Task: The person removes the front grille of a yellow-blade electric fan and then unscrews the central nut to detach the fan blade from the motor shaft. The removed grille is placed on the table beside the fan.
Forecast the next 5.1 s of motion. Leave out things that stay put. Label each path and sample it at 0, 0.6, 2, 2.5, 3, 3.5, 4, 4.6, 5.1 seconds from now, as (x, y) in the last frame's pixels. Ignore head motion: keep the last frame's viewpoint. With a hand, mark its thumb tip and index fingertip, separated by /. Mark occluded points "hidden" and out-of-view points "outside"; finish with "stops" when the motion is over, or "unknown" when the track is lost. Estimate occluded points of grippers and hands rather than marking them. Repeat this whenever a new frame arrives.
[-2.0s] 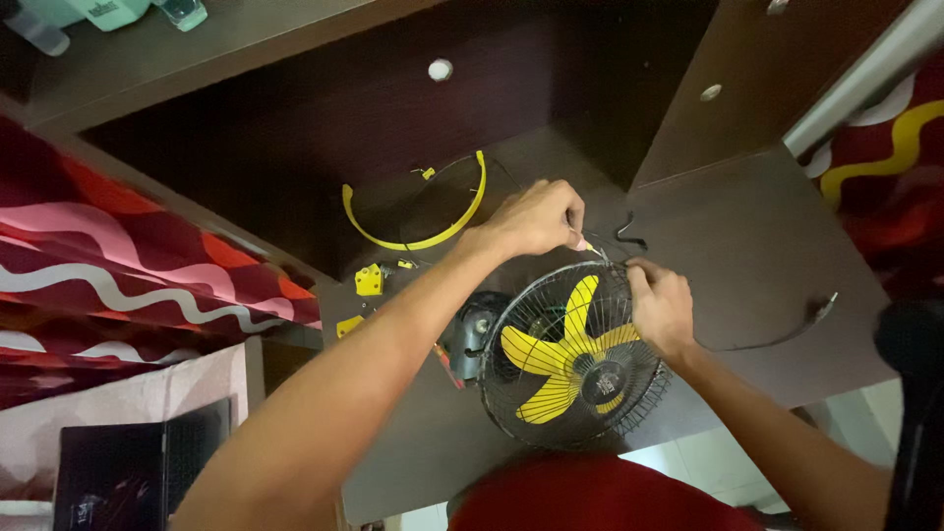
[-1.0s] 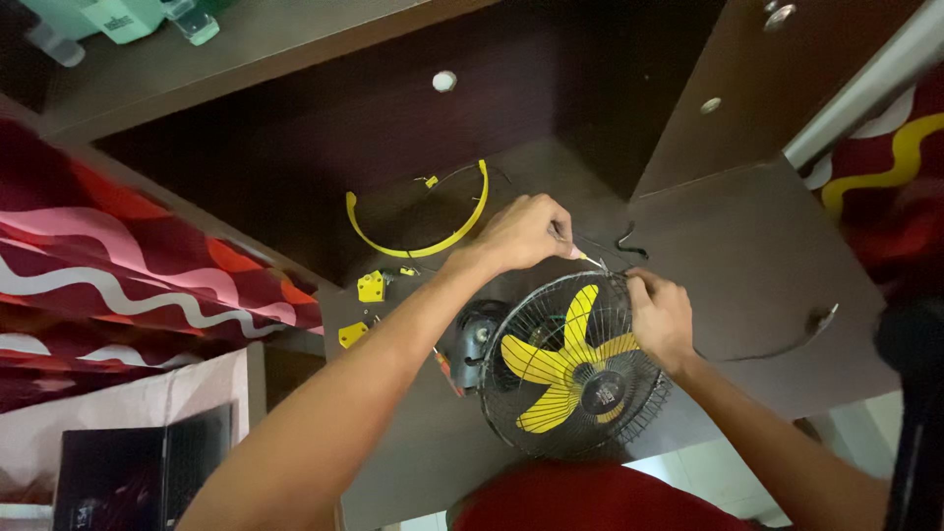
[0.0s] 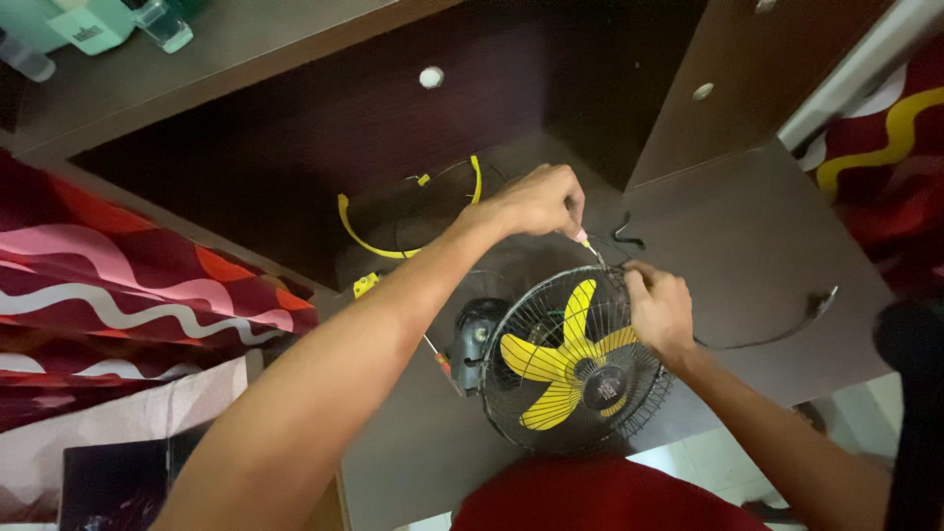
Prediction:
yellow tester screwdriver with red cap: (581, 239) (573, 246) (579, 244) (573, 246) (579, 244) (583, 242) (585, 240) (579, 244) (532, 264)
left hand: (575, 239)/(569, 228) (577, 255)/(565, 246) (579, 251)/(570, 241) (574, 253)/(564, 245) (577, 250)/(569, 241) (579, 248)/(572, 234) (577, 240)/(573, 231) (585, 252)/(571, 241) (533, 265)/(518, 266)
right hand: (633, 273)/(628, 266) (632, 274)/(627, 267) (632, 271)/(627, 267) (631, 273)/(624, 267) (631, 274)/(625, 268) (629, 275)/(624, 269) (628, 274)/(624, 269) (632, 273)/(625, 270) (655, 269)/(647, 276)

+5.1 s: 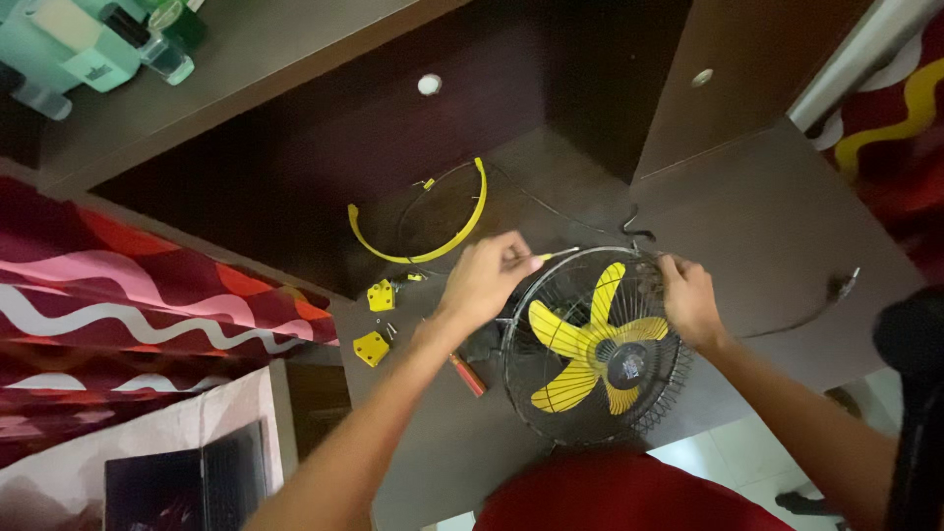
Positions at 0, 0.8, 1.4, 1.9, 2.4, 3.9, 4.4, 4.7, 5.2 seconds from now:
yellow tester screwdriver with red cap: (537, 260) (448, 387) (459, 397) (459, 402) (458, 411) stops
black wire front fan grille: (599, 347) (614, 332) (604, 338) (599, 342) (596, 348) (593, 353) (605, 346) (603, 316) (575, 173)
electric fan with yellow blades: (584, 341) (593, 329) (587, 332) (585, 335) (581, 339) (576, 310) stops
left hand: (539, 261)/(524, 262) (456, 388)/(450, 390) (467, 406)/(454, 400) (474, 363)/(470, 361) (522, 359)/(488, 339) (540, 372)/(488, 347) (550, 367)/(500, 338) (543, 316)/(508, 308) (552, 203)/(482, 159)
right hand: (666, 258)/(659, 265) (727, 308)/(702, 313) (721, 319)/(717, 323) (711, 322)/(715, 327) (710, 323)/(720, 331) (701, 325)/(711, 329) (731, 319)/(726, 326) (746, 282)/(732, 290) (710, 173)/(658, 195)

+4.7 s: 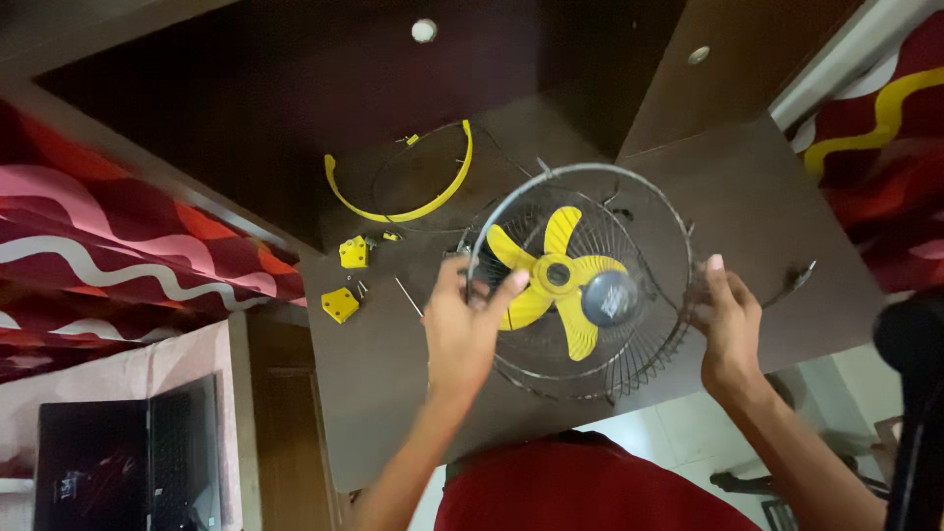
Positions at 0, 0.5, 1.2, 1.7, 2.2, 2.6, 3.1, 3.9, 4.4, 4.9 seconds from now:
black wire front fan grille: (583, 283) (571, 132) (670, 222) (769, 239) (760, 213) (742, 217) stops
left hand: (522, 280)/(486, 272) (547, 157)/(477, 102) (614, 299)/(645, 277) (576, 337)/(582, 288) (516, 350)/(499, 309) (504, 330)/(472, 290) (558, 316)/(540, 259) (557, 314)/(543, 257) stops
right hand: (716, 262)/(700, 271) (696, 151)/(641, 173) (772, 251)/(765, 208) (831, 298)/(797, 291) (788, 258)/(762, 261) (785, 285)/(755, 290) (550, 296)/(580, 298) (554, 279)/(583, 280) (553, 280)/(584, 282) (557, 288)/(589, 280)

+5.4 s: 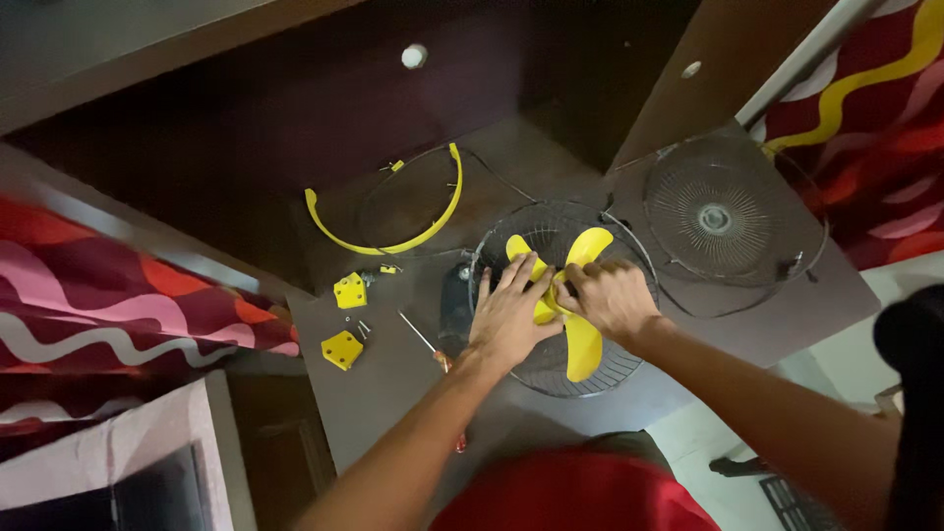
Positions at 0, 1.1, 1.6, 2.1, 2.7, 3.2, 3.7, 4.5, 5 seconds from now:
right hand: (558, 290)/(581, 283) (565, 292)/(568, 282) (582, 292)/(558, 280) (565, 292)/(581, 276) (557, 295)/(572, 273) (562, 298)/(574, 276) (552, 293)/(582, 280) (558, 294)/(579, 278) (557, 299)/(574, 273)

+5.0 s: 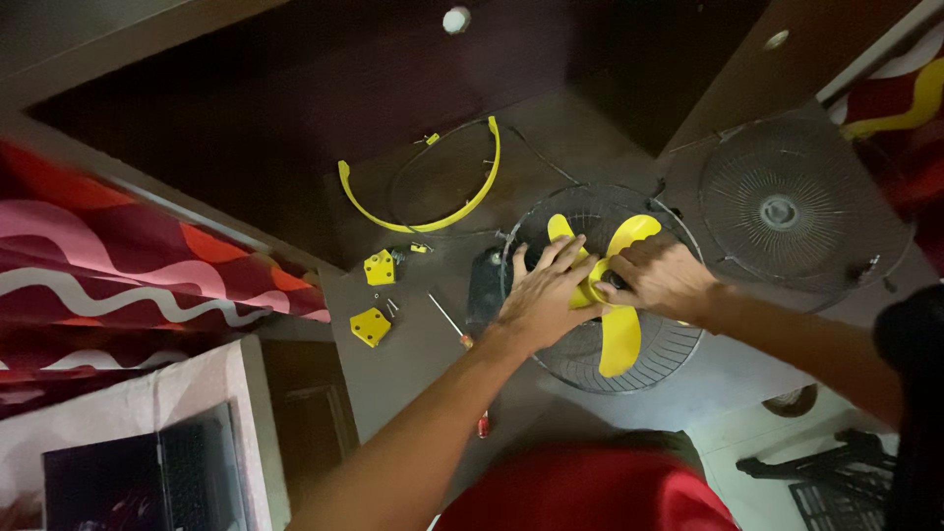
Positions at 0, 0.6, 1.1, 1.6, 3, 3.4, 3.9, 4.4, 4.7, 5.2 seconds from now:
right hand: (600, 293)/(621, 267) (603, 293)/(616, 265) (604, 300)/(615, 273) (596, 275)/(625, 282) (601, 294)/(616, 267) (602, 298)/(608, 267) (596, 288)/(613, 270) (602, 283)/(619, 273) stops

